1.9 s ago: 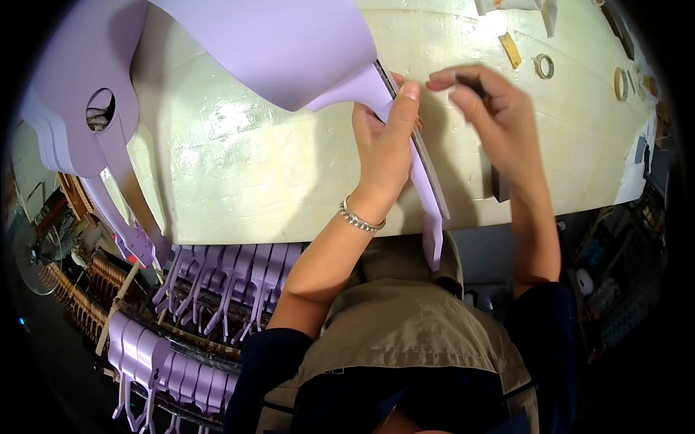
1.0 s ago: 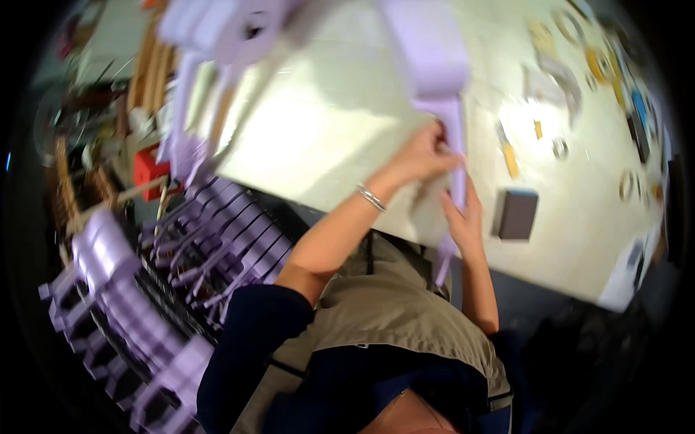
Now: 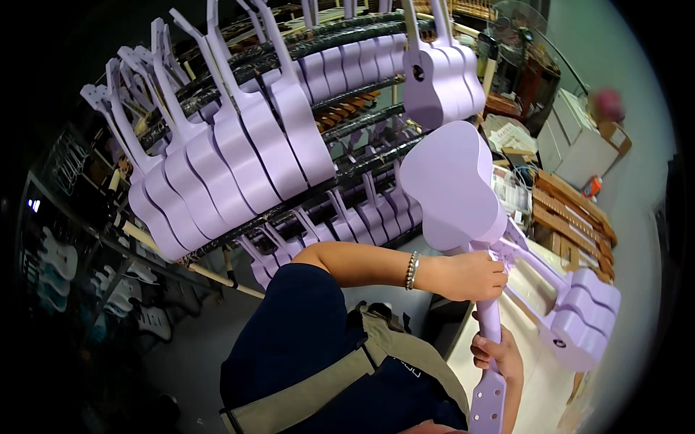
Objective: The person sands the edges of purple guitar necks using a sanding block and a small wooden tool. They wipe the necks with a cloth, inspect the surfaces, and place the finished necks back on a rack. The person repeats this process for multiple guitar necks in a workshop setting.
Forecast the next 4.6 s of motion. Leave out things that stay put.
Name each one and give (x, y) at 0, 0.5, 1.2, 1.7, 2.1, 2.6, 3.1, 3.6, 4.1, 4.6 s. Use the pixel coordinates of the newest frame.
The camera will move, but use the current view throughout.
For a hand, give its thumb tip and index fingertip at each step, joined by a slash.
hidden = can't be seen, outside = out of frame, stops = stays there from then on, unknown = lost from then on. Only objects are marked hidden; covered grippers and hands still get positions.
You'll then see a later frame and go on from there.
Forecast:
purple ukulele: (472, 222) (528, 325) (510, 410) (508, 412) (510, 411) (498, 412) (497, 411) (497, 411) (491, 416) (480, 419)
left hand: (480, 292)/(487, 288) (495, 377)/(494, 387) (479, 429)/(477, 426) (501, 422)/(494, 421) (488, 425)/(486, 421) (433, 429)/(447, 424) stops
right hand: (480, 341)/(477, 319) (451, 404)/(475, 388) outside outside outside (504, 432)/(507, 432) (503, 430)/(507, 429) outside outside outside

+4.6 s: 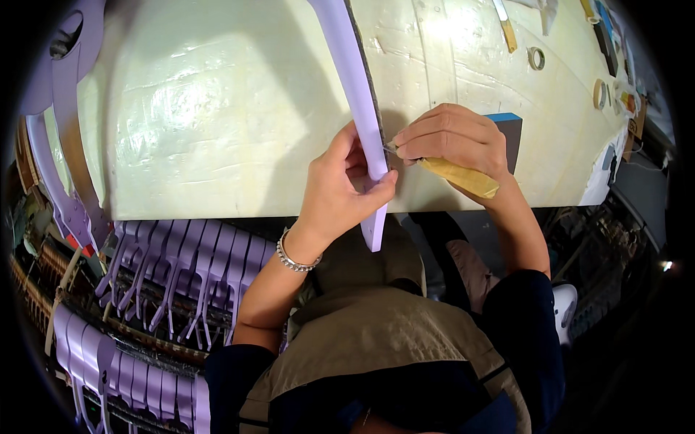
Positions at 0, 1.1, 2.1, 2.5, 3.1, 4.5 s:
purple ukulele: (339, 27) outside (164, 102) (127, 358) (112, 359) (124, 397)
purple ukulele: hidden hidden (206, 408) (206, 408) (206, 408) (188, 424)
knife with yellow taped handle: (447, 170) (505, 51) stops
left hand: (390, 175)/(368, 116) (362, 52)/(342, 27) (288, 304)/(280, 339) outside (108, 411)/(112, 415) outside
right hand: (415, 158)/(411, 145) (476, 90)/(478, 80) (559, 340)/(472, 243) (98, 267)/(110, 271) (99, 226)/(100, 223) (173, 234)/(167, 229)

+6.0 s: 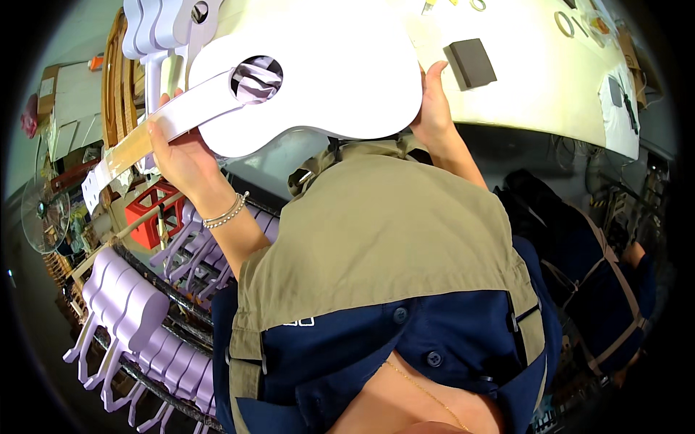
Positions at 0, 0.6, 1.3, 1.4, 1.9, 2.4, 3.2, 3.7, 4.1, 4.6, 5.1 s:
purple ukulele: (244, 87) (273, 85) (267, 86) (261, 89) (287, 85) (319, 104) (270, 158) (270, 134) (269, 137) (298, 100) (294, 70)
left hand: (149, 124)/(162, 101) (150, 137)/(154, 106) (150, 145)/(159, 112) (148, 145)/(161, 111) (167, 136)/(162, 103) (211, 187)/(174, 115) (222, 175)/(232, 156) (227, 175)/(231, 162) (174, 165)/(170, 159) (183, 130)/(175, 90) (206, 78)/(206, 44)
right hand: (446, 59)/(391, 53) (464, 77)/(411, 65) (460, 79)/(407, 69) (457, 79)/(405, 71) (444, 80)/(403, 75) (410, 100)/(412, 75) (333, 184)/(323, 72) (395, 101)/(360, 53) (367, 123)/(383, 50) (392, 101)/(413, 34) (382, 79)/(405, 26)

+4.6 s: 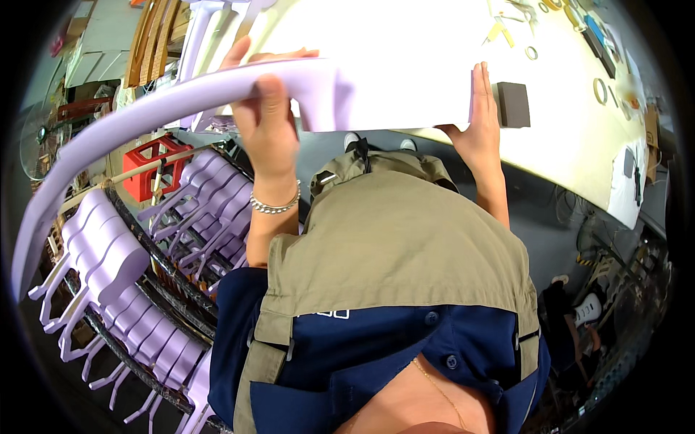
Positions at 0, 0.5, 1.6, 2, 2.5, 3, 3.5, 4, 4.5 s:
purple ukulele: (342, 92) (348, 62) (319, 90) (330, 94) (391, 91) (388, 94) (393, 95) (397, 89) (392, 72)
left hand: (257, 79)/(250, 37) (292, 36)/(296, 4) (234, 81)/(247, 66) (245, 104)/(267, 65) (315, 80)/(320, 53) (310, 101)/(312, 64) (320, 101)/(319, 62) (325, 77)/(325, 42) (255, 68)/(299, 34)
right hand: (438, 119)/(479, 66) (435, 96)/(470, 54) (496, 116)/(461, 89) (459, 136)/(465, 111) (487, 140)/(481, 111) (498, 129)/(500, 104) (508, 129)/(510, 98) (508, 138)/(502, 105) (495, 126)/(481, 93)

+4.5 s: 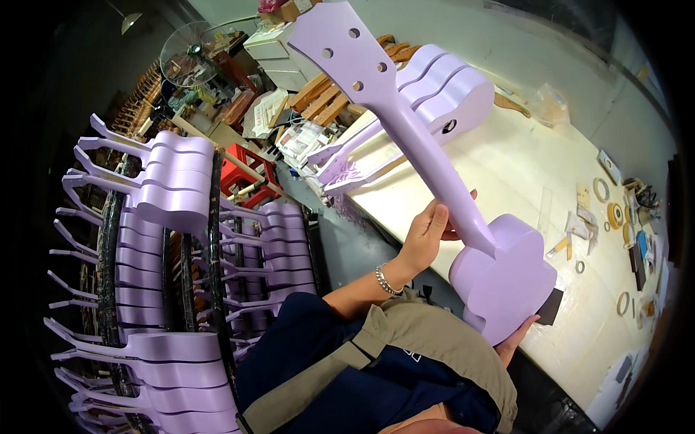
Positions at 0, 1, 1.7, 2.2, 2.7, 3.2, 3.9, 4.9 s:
purple ukulele: (489, 250) (466, 245) (403, 204) (415, 194) (433, 192) (484, 202) (492, 224) (500, 222)
small scraper blade with yellow tape: (569, 248) (569, 248) (569, 248) (569, 248) (569, 248) (569, 248) (567, 243) (629, 235)
left hand: (440, 203)/(465, 198) (449, 206)/(452, 176) (420, 170)/(408, 140) (433, 160)/(425, 130) (441, 169)/(463, 142) (528, 209)/(517, 206) (533, 231)/(518, 230) (536, 225)/(525, 222)
right hand: (528, 315)/(531, 290) (510, 306)/(483, 296) (505, 289)/(474, 281) (491, 289)/(471, 298) (477, 297)/(458, 299) (508, 308)/(497, 302) (562, 254)/(569, 248) (625, 232)/(626, 233)

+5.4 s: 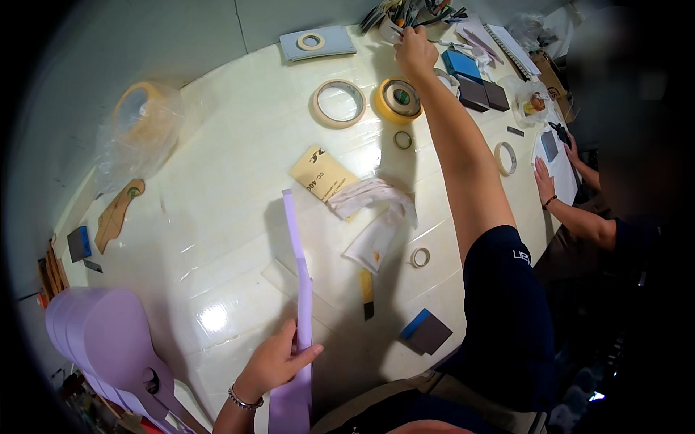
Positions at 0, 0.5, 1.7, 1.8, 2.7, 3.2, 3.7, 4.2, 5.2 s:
purple ukulele: (293, 385) (291, 388) (291, 388) (291, 388) (306, 387) stops
small scraper blade with yellow tape: (416, 133) (347, 241) (314, 365) (313, 365) (340, 393) (365, 325) (343, 264) stops
small tube with white cap: hidden (300, 284) (304, 364) (304, 364) (303, 323) (301, 322) (302, 328) stops
left hand: (321, 348)/(303, 336) (292, 328)/(264, 294) (317, 371)/(301, 358) (318, 371)/(302, 359) (330, 339)/(322, 323) (336, 335)/(312, 296) (329, 338)/(306, 294) stops
right hand: (398, 43)/(406, 37) (300, 295)/(311, 255) (317, 360)/(332, 356) (316, 362)/(329, 355) (353, 387)/(333, 384) (370, 324)/(365, 312) (347, 267)/(337, 251) stops

